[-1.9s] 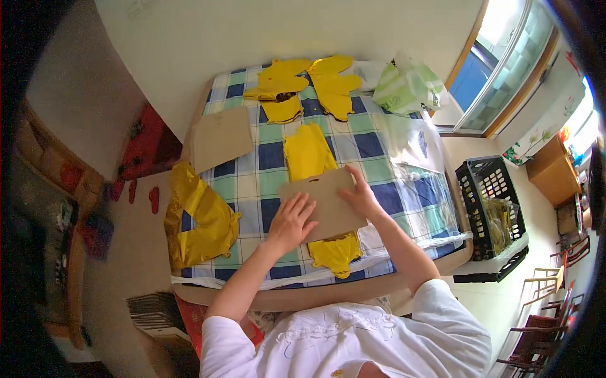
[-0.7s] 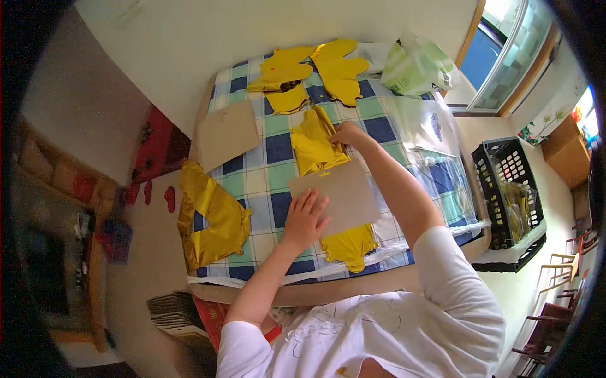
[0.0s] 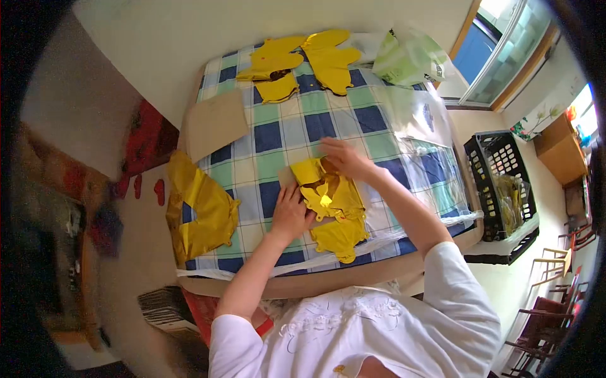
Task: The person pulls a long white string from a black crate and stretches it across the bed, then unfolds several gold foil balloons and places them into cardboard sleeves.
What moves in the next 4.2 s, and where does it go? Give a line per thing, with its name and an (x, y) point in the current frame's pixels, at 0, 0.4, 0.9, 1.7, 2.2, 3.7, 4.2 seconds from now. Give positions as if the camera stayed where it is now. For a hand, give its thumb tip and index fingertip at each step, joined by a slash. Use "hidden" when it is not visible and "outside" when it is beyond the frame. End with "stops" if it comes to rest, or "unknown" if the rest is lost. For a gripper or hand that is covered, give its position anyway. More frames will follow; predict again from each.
brown cardboard sheet: (327, 197) (327, 197) (327, 196) (318, 161) (376, 192) (354, 181) (338, 211)
gold foil balloon: (331, 203) (330, 201) (331, 201) (323, 179) (317, 163) (307, 151) (315, 154)
left hand: (314, 210)/(310, 191) (296, 199)/(296, 183) (316, 194)/(311, 171) unknown
right hand: (330, 158)/(320, 148) (329, 179)/(320, 164) (341, 168)/(339, 151) (340, 131)/(343, 133) (382, 150)/(386, 150) (374, 146)/(375, 143) (344, 154)/(348, 151)

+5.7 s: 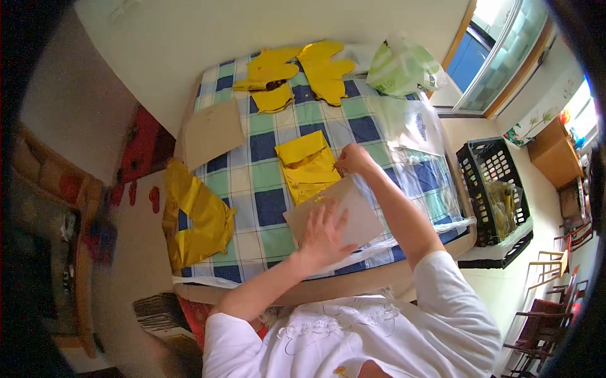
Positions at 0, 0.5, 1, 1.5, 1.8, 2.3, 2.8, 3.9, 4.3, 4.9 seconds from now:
brown cardboard sheet: (333, 216) (327, 213) (324, 213) (321, 208) (323, 208) (321, 213) stops
gold foil balloon: (309, 167) (307, 164) (308, 159) (306, 160) (306, 160) (305, 159) (307, 157) (323, 197) (323, 199) (317, 204)
left hand: (344, 233)/(341, 210) (320, 226)/(317, 204) (294, 196)/(286, 187) (333, 223)/(333, 202) (333, 224)/(334, 202) (333, 223)/(333, 200) (332, 223)/(332, 202) (333, 221)/(332, 206) (326, 223)/(326, 209) (285, 213)/(289, 201)
right hand: (336, 168)/(342, 163) (336, 167)/(344, 162) (335, 167)/(343, 162) (338, 165)/(343, 164) (335, 162)/(341, 163) (333, 165)/(338, 161) (342, 169)/(338, 163) (357, 178)/(346, 170) (352, 186)/(341, 178) (317, 195)/(311, 177)

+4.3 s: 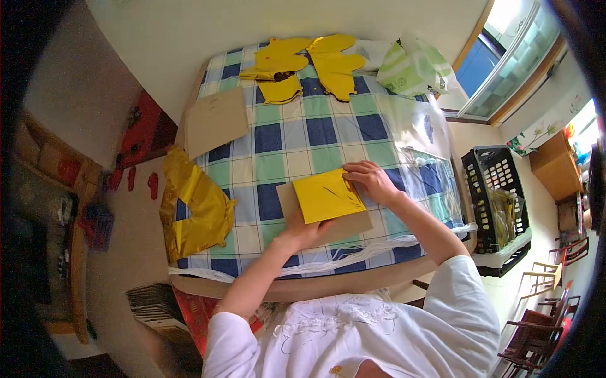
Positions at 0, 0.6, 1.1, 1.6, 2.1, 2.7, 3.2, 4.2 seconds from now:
left hand: (329, 221)/(330, 206) (288, 208)/(292, 196) (303, 202)/(300, 182) (309, 208)/(304, 183) (310, 208)/(303, 184) (313, 208)/(301, 180) (310, 208)/(298, 182) (289, 180)/(287, 173)
right hand: (357, 184)/(347, 175) (322, 191)/(316, 173) (318, 206)/(310, 187) (345, 193)/(342, 172) (347, 172)/(344, 165) (343, 169)/(343, 167) (342, 170)/(343, 167) (314, 232)/(300, 215)

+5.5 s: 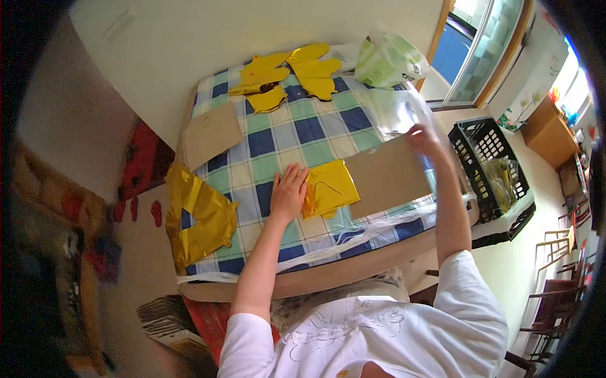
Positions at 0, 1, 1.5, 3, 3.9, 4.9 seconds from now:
brown cardboard sheet: (388, 176) (323, 165) (316, 187) stops
left hand: (305, 183)/(305, 169) (305, 188)/(299, 166) (296, 222)/(292, 202) (322, 216)/(328, 198) (321, 203)/(323, 195) (320, 200)/(322, 191)
right hand: (406, 140)/(405, 137) (336, 167)/(339, 163) (328, 162)/(330, 157) (332, 182)/(328, 164) (344, 222)/(331, 206) (340, 215)/(331, 205)

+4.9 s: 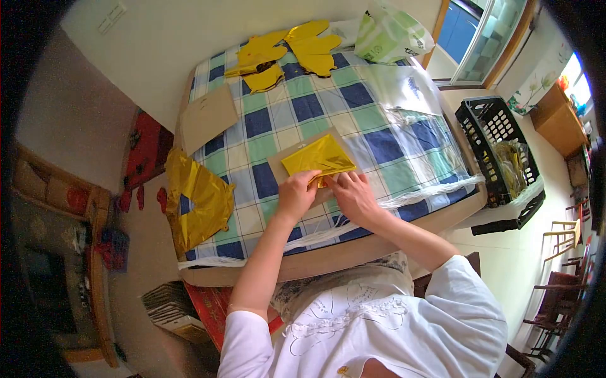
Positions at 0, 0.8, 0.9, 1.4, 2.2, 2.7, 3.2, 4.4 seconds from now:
right hand: (339, 195)/(329, 185) (342, 199)/(329, 186) (341, 199)/(327, 186) (341, 196)/(326, 182) (354, 204)/(334, 189) (343, 197)/(327, 183) (342, 205)/(330, 188) (350, 204)/(340, 188)

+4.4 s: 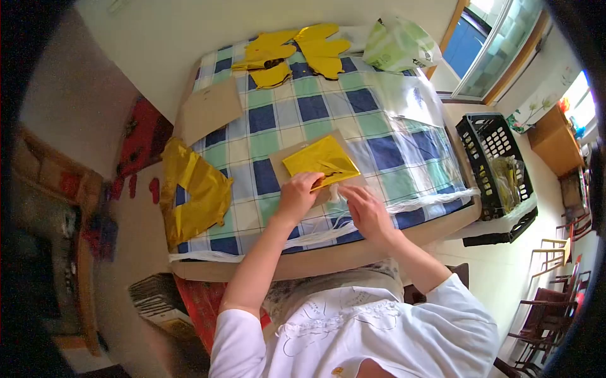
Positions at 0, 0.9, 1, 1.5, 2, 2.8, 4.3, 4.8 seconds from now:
left hand: (320, 186)/(320, 175) (320, 185)/(321, 175) (319, 185)/(320, 175) (316, 181)/(318, 173) (315, 179)/(315, 170) (318, 184)/(319, 175) (315, 183)/(318, 174) (313, 206)/(314, 194)
right hand: (350, 207)/(342, 190) (333, 207)/(328, 189) (333, 211)/(326, 194) (330, 208)/(324, 185) (326, 200)/(320, 181) (337, 199)/(328, 185) (345, 197)/(334, 185) (340, 192)/(330, 181)

